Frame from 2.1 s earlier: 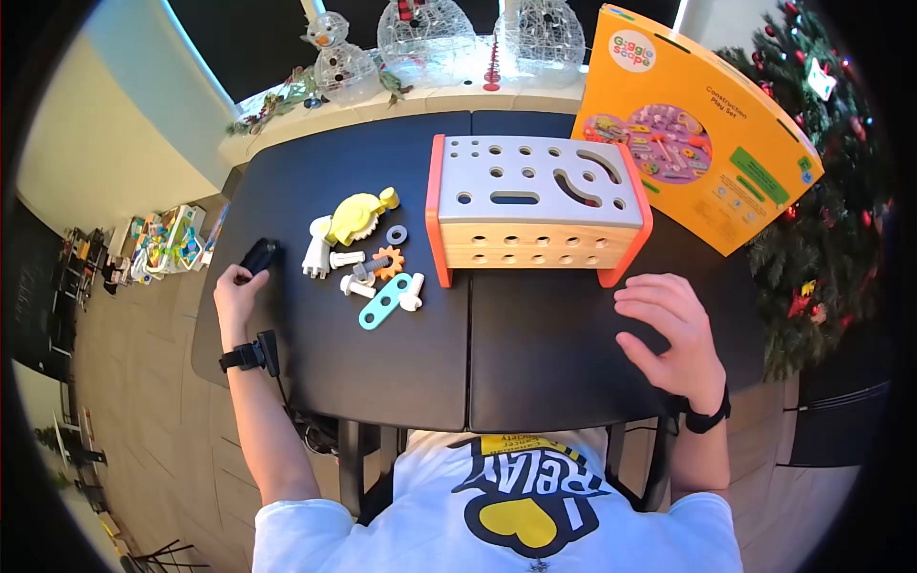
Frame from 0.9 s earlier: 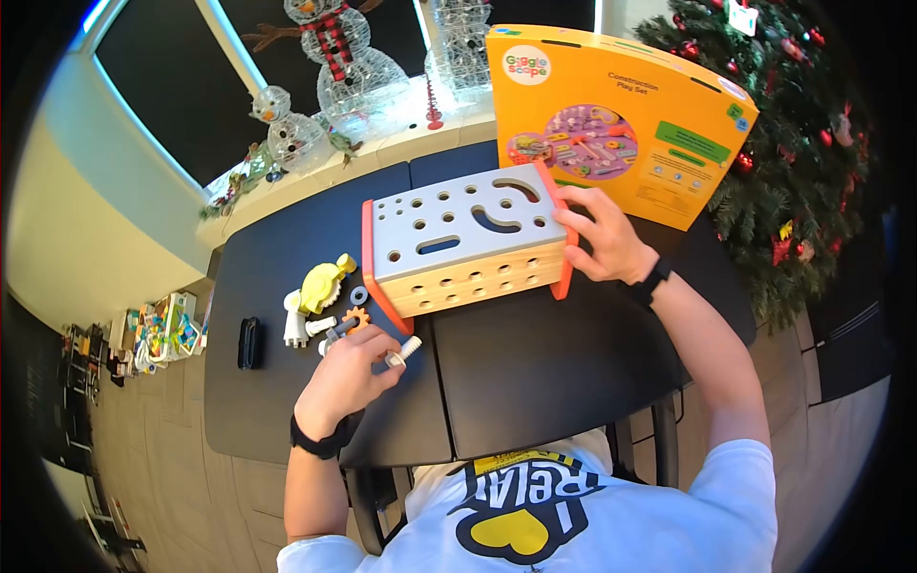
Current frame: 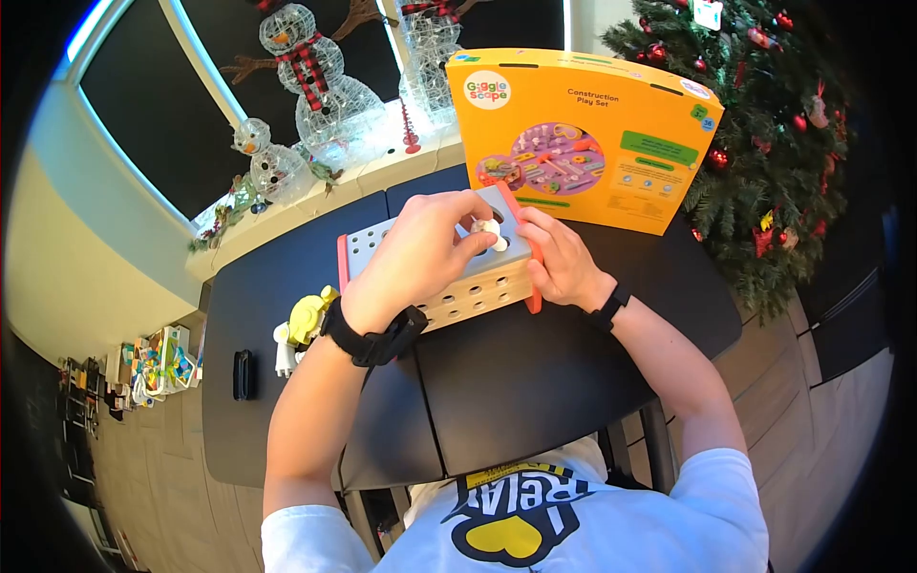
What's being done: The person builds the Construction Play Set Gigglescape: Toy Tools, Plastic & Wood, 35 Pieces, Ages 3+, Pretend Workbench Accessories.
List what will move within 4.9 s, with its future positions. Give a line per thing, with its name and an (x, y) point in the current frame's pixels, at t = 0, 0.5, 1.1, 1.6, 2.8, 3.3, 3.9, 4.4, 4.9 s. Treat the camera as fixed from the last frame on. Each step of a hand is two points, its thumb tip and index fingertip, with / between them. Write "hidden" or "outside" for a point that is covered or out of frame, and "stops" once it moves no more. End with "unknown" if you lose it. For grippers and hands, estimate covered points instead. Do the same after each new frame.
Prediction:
right hand: (528, 261)/(520, 225) (510, 266)/(505, 225) stops

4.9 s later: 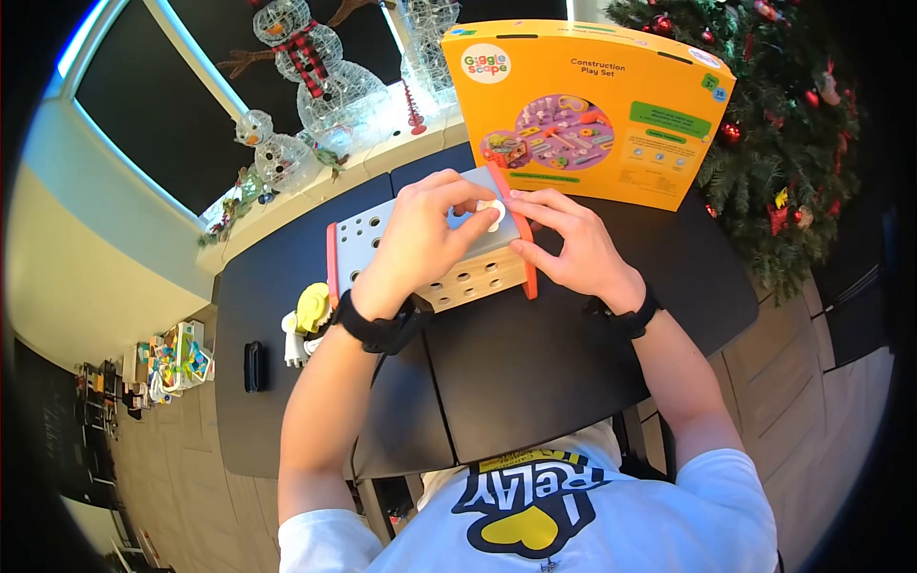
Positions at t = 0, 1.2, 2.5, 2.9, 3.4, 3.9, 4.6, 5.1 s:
left hand: (494, 218)/(489, 199) (512, 212)/(501, 198) (495, 211)/(480, 198) (511, 219)/(502, 202) (504, 214)/(492, 196) (509, 227)/(499, 208) (497, 219)/(495, 198) (486, 223)/(487, 204)

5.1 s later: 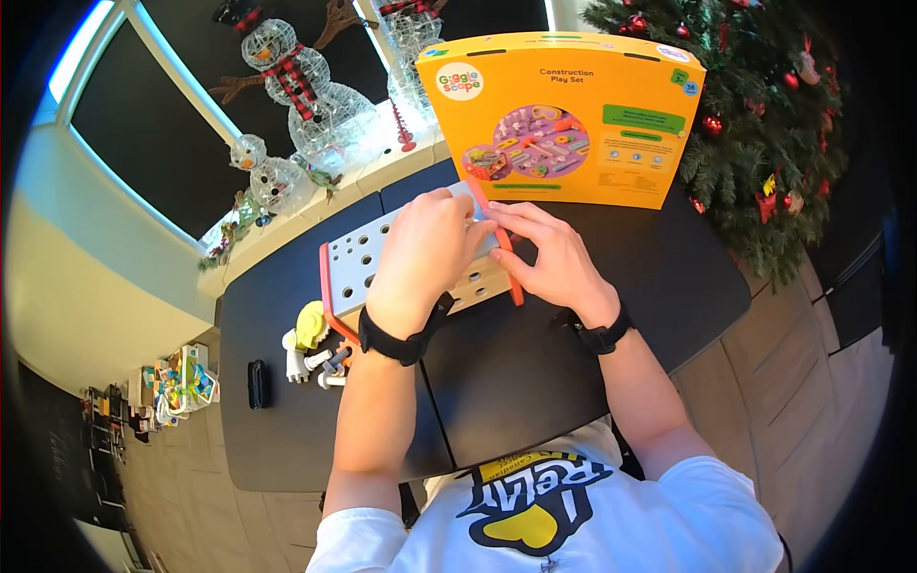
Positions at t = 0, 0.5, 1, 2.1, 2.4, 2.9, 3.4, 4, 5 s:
wooden toy toolbox with red ends: (420, 258) (417, 260) (416, 258) (414, 259) (415, 258) (413, 259) (412, 260) (420, 264) (414, 281)
white toy bolt: hidden hidden hidden (478, 236) hidden hidden hidden (480, 239) (478, 275)
left hand: (466, 234)/(466, 216) (468, 235)/(470, 218) (476, 238)/(477, 216) (495, 240)/(485, 220) (481, 240)/(469, 219) (481, 235)/(474, 225) (476, 236)/(468, 232) (398, 298)/(381, 263) (337, 332)/(324, 324)
right hand: (496, 252)/(490, 213) (496, 254)/(489, 212) (496, 253)/(490, 211) (495, 254)/(488, 210) (495, 254)/(489, 211) (496, 254)/(489, 211) (495, 253)/(489, 212) (507, 260)/(500, 220) (517, 327)/(502, 264)

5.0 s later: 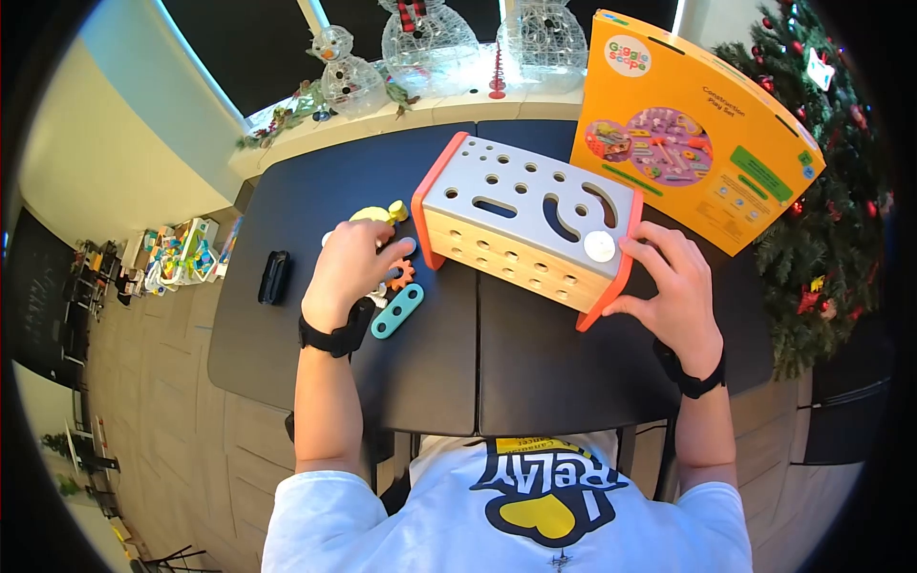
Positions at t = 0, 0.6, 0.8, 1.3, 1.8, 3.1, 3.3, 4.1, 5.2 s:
wooden toy toolbox with red ends: (527, 225) (533, 225) (533, 226) (537, 222) (543, 220) (550, 208) (548, 210) (553, 241) (544, 260)
white toy bolt: (599, 246) (591, 256) (589, 255) (589, 255) (589, 255) (628, 210) (643, 191) (620, 201) hidden
gray toy bolt: hidden (390, 270) (463, 283) (518, 266) (529, 260) (563, 228) (583, 199) (580, 188) hidden
left hand: (405, 249)/(389, 235) (389, 279)/(385, 269) (458, 301)/(454, 281) (531, 283)/(510, 262) (504, 252)/(482, 252) (441, 209)/(434, 202) (439, 192)/(434, 184) (439, 183)/(443, 173) (432, 210)/(428, 237)
right hand: (611, 312)/(629, 246) (586, 322)/(617, 260) (586, 323)/(615, 260) (591, 321)/(612, 262) (597, 329)/(613, 265) (652, 234)/(651, 206) (659, 230)/(650, 205) (638, 221)/(623, 214) (642, 211)/(614, 210)

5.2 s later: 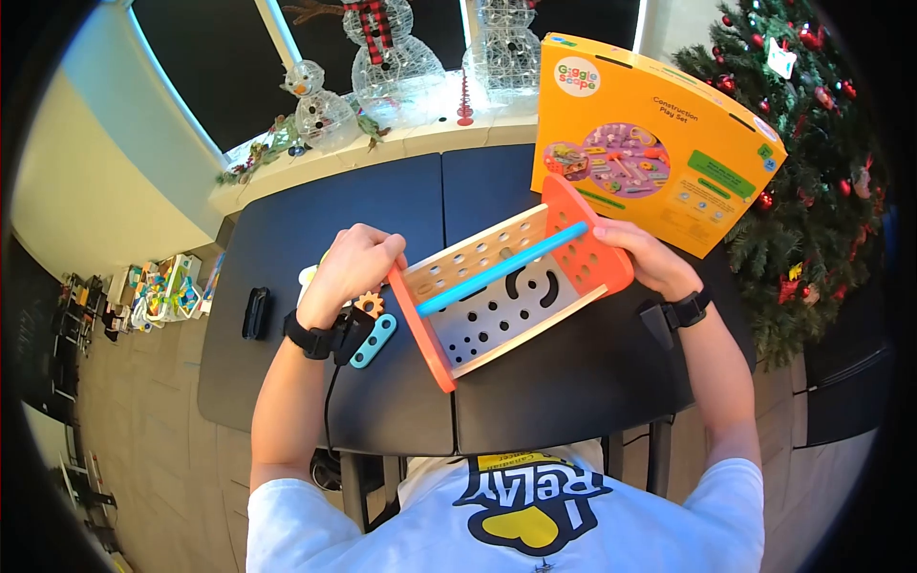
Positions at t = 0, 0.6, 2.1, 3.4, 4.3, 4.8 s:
wooden toy toolbox with red ends: (504, 284) (506, 279) (503, 283) (522, 286) (538, 281) (537, 279)
gray round toy nut: hidden (379, 277) (471, 233) (531, 259) stops
left hand: (396, 244)/(395, 269) (380, 280)/(382, 264) (454, 237)/(451, 221) (456, 309)/(433, 306) (451, 241)/(446, 263) (502, 233)/(496, 251)
right hand: (596, 227)/(571, 229) (596, 208)/(581, 204) (486, 260)/(449, 206) (538, 269)/(544, 274) (526, 258)/(539, 266) (526, 253)/(534, 276)

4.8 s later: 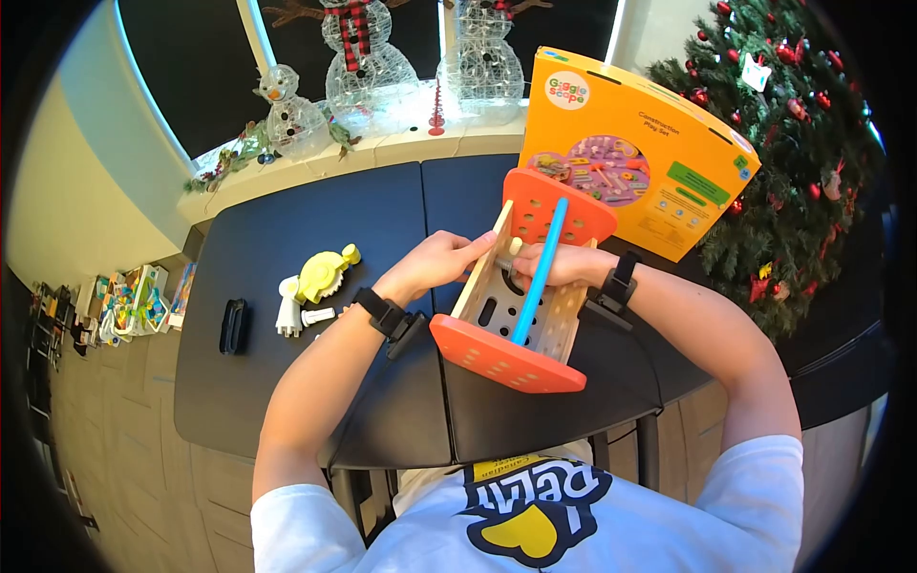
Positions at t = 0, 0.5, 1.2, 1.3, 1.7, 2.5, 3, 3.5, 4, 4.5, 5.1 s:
left hand: (492, 241)/(483, 259) (497, 261)/(478, 260) (493, 260)/(479, 256) (494, 260)/(478, 256) (494, 261)/(478, 255) (494, 261)/(478, 255) (495, 262)/(479, 255) (493, 262)/(478, 255) (494, 262)/(473, 240) stops
right hand: (513, 261)/(520, 284) (511, 262)/(513, 270) (510, 270)/(511, 266) (511, 272)/(512, 262) (512, 261)/(518, 265) (509, 266)/(516, 267) (511, 269)/(517, 285) (510, 266)/(518, 264) (511, 266)/(516, 272) stops

